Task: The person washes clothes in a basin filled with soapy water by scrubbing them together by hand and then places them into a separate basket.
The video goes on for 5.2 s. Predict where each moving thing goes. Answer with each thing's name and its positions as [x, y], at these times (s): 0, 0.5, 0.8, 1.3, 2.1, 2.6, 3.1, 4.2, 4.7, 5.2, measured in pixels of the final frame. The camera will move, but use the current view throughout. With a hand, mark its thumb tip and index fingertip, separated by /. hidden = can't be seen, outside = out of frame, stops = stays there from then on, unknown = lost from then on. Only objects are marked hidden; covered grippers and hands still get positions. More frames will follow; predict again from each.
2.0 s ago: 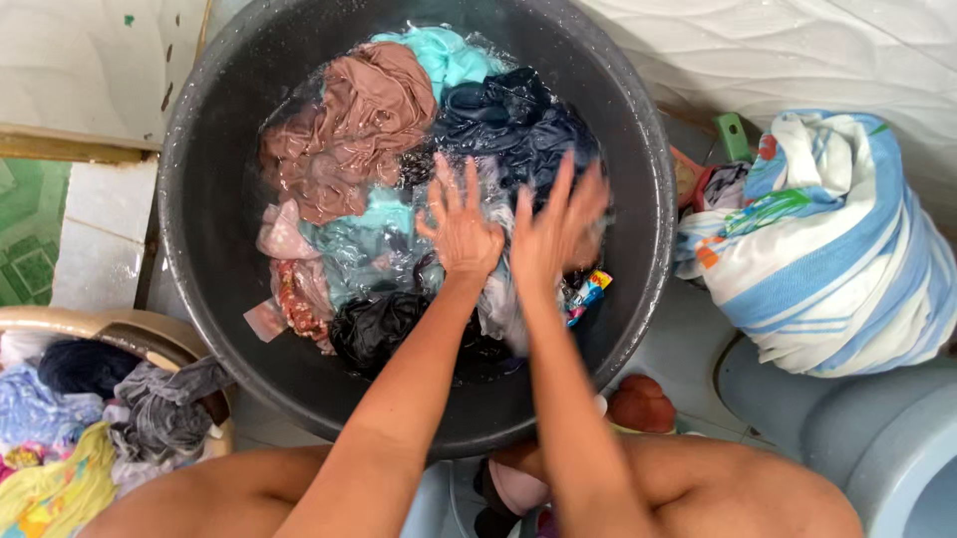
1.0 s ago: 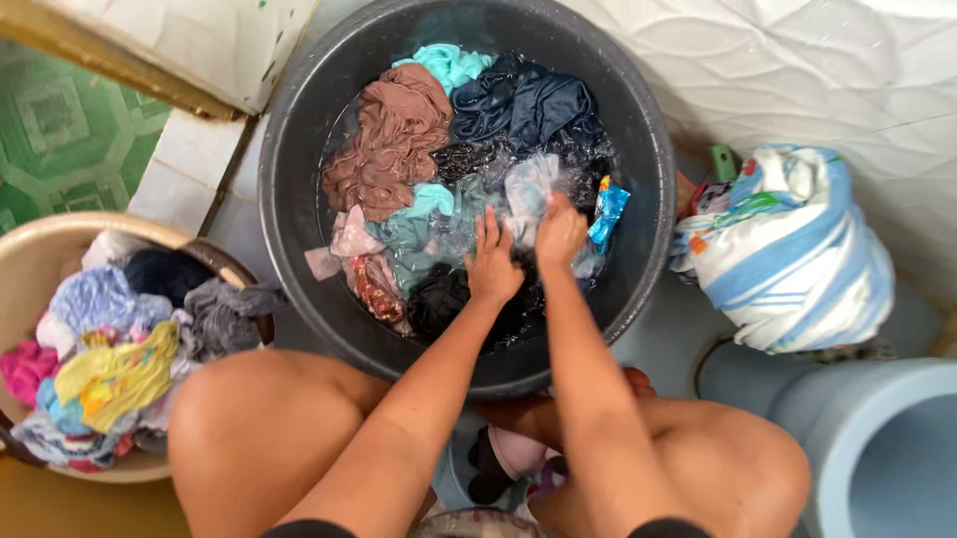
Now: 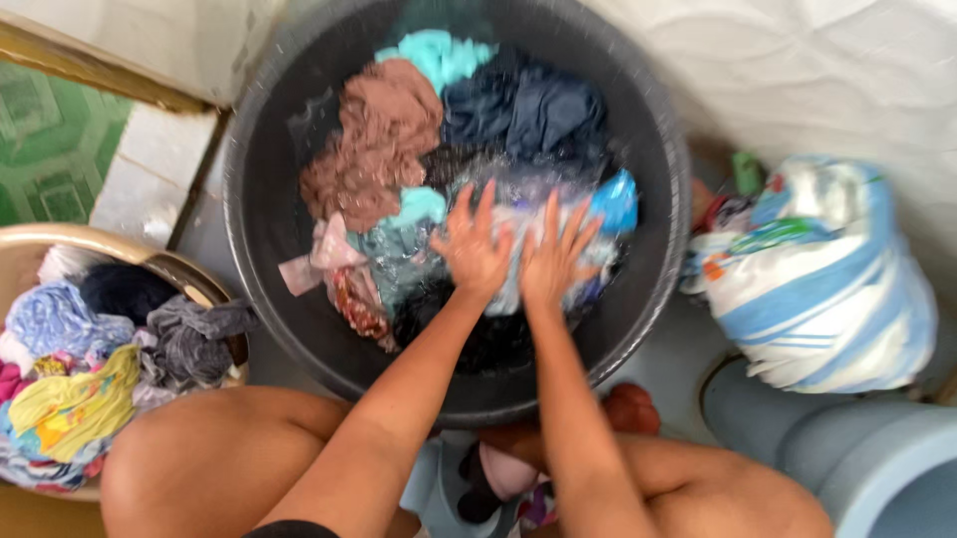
brown garment: [374, 138] [374, 138] [374, 138] [374, 138] [374, 138] [393, 243] [427, 242] [450, 264] [437, 270] [425, 277]
pale grey and blue garment: [531, 239] [531, 207] [523, 197] [537, 192] [530, 152] stops
black garment: [478, 332] [478, 332] [478, 332] [478, 332] [478, 332] [521, 278] [578, 242] stops
blue detergent sachet: [615, 202] [615, 202] [541, 142] [509, 95] stops
left hand: [512, 232]/[494, 188] [536, 202]/[521, 194] [517, 234]/[507, 197] [496, 204]/[502, 175] [426, 158]/[430, 144] [381, 293]/[376, 231] [407, 286]/[407, 232] [429, 257]/[442, 242] [427, 270]/[440, 242] [397, 254]/[400, 230]
right hand: [529, 231]/[553, 198] [546, 208]/[562, 179] [568, 183]/[575, 174] [532, 187]/[555, 178] [524, 251]/[565, 222] [520, 240]/[558, 201] [482, 273]/[502, 242] [451, 304]/[438, 270] [411, 304]/[389, 262] [443, 271]/[445, 254]

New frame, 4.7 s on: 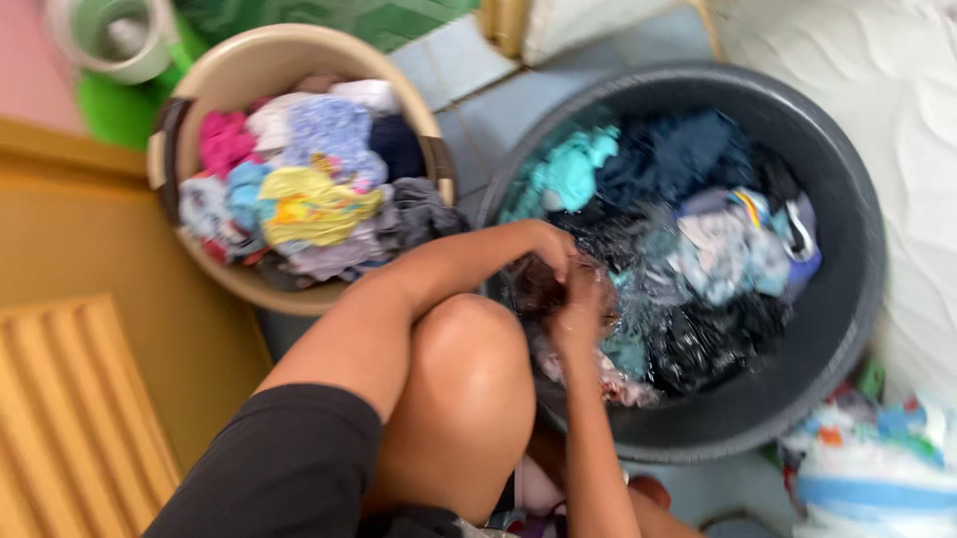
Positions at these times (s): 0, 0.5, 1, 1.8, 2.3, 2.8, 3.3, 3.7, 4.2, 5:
brown garment: [550, 287] [539, 290] [582, 297] [581, 293] [645, 284] [650, 323] [600, 297] [745, 335] [735, 351] [761, 362]
left hand: [557, 283]/[572, 267] [548, 255]/[559, 238] [555, 281]/[562, 255] [557, 247]/[570, 217] [672, 237]/[660, 260] [670, 294]/[646, 280] [582, 307]/[582, 273] [681, 291]/[697, 278] [770, 322]/[772, 326] [783, 299]/[780, 321]
right hand: [560, 304]/[571, 261] [584, 295]/[590, 283] [580, 331]/[586, 296] [583, 333]/[584, 312] [692, 327]/[688, 317] [715, 320]/[711, 319] [626, 291]/[624, 279] [812, 371]/[836, 352] [808, 370]/[789, 346] [784, 378]/[800, 372]

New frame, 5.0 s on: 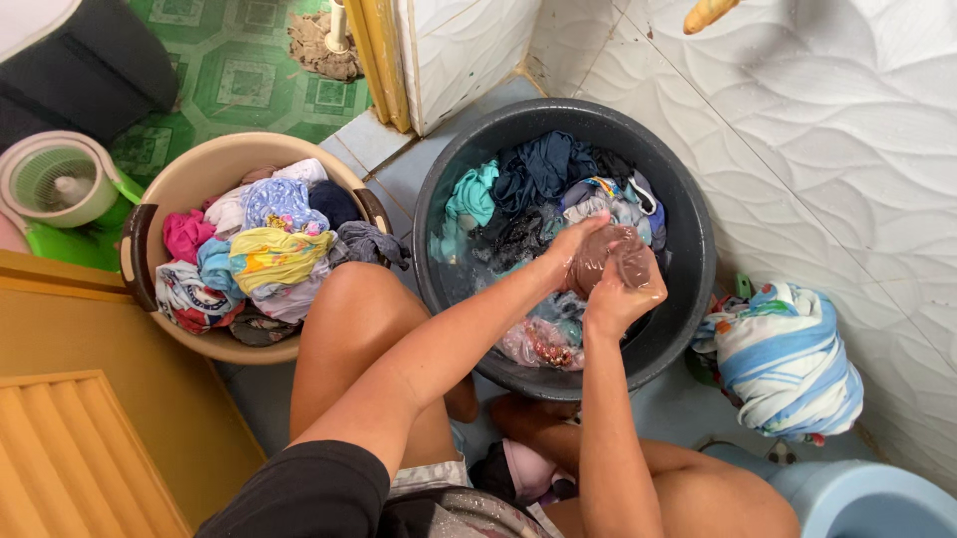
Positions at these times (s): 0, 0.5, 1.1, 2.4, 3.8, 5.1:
brown garment: [613, 260] [553, 327] [620, 272] [336, 170] [231, 172] [231, 172]
pink patterned garment: [538, 344] [538, 344] [538, 344] [538, 344] [539, 296] [519, 300]
left hand: [609, 213]/[618, 232] [609, 311]/[607, 314] [616, 233]/[615, 246] [302, 145]/[291, 122] [540, 250]/[530, 246] [519, 274]/[529, 255]
right hand: [613, 251]/[618, 241] [531, 347]/[531, 340] [630, 271]/[628, 258] [333, 138]/[332, 124] [556, 283]/[561, 269] [521, 317]/[526, 299]

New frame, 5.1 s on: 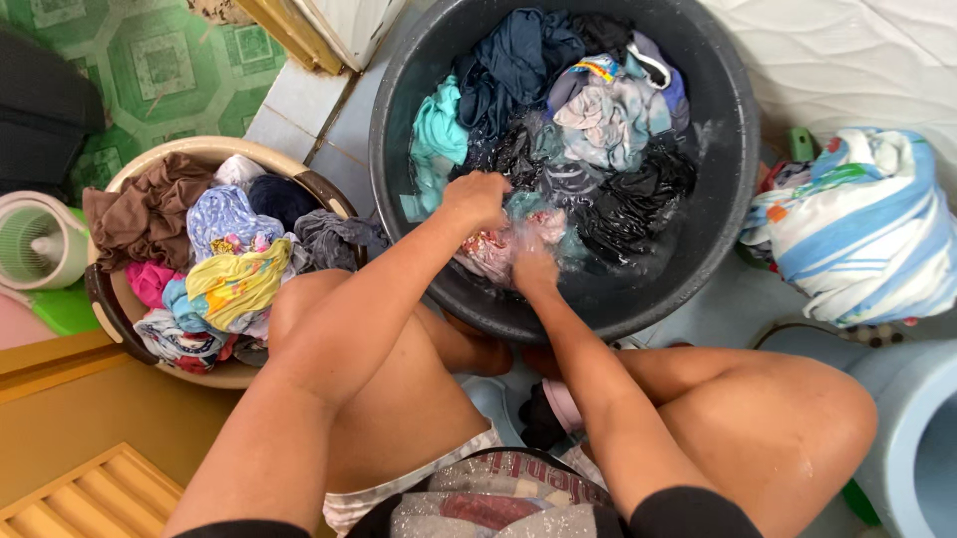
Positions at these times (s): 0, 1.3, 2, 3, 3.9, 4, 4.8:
pink patterned garment: [505, 247] [572, 138] [550, 204] [310, 117] [137, 221] stops
grey-teal garment: [535, 209] [535, 209] [535, 209] [535, 209] [535, 209] [535, 209] [648, 181]
left hand: [495, 221]/[504, 194] [558, 93]/[561, 76] [584, 133]/[602, 150] [250, 75]/[243, 55] [577, 214]/[584, 169] [580, 236]/[587, 193] [595, 205]/[597, 173]
right hand: [520, 253]/[521, 232] [631, 129]/[599, 100] [511, 225]/[503, 207] [284, 154]/[298, 86] [556, 227]/[566, 213] [532, 250]/[546, 227] [656, 186]/[657, 163]

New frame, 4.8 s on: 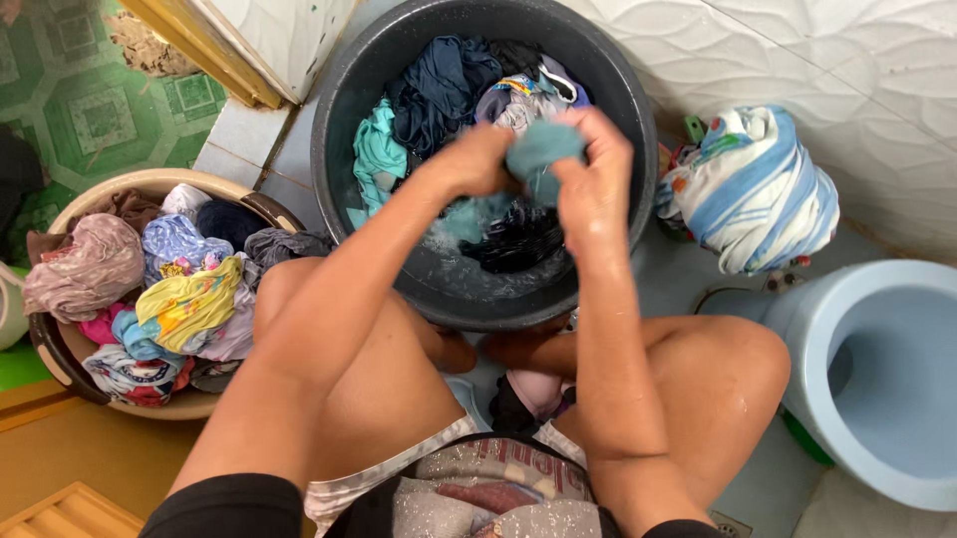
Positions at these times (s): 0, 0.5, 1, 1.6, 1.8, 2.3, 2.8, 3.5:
grey-teal garment: [541, 157] [453, 150] [464, 153] stops
black garment: [519, 239] [519, 247] [492, 240] [465, 192] [460, 209] [474, 237] [446, 252] [518, 234]
left hand: [516, 194]/[515, 167] [443, 142]/[433, 104] [456, 224]/[475, 190] [490, 169]/[472, 146] [454, 183]/[432, 149] [452, 228]/[458, 206] [448, 220]/[442, 213] [513, 202]/[489, 199]
right hand: [547, 159]/[542, 138] [514, 244]/[523, 223] [475, 221]/[481, 211] [475, 212]/[494, 188] [477, 233]/[487, 223] [456, 277]/[462, 244] [466, 244]/[472, 226] [569, 195]/[576, 207]

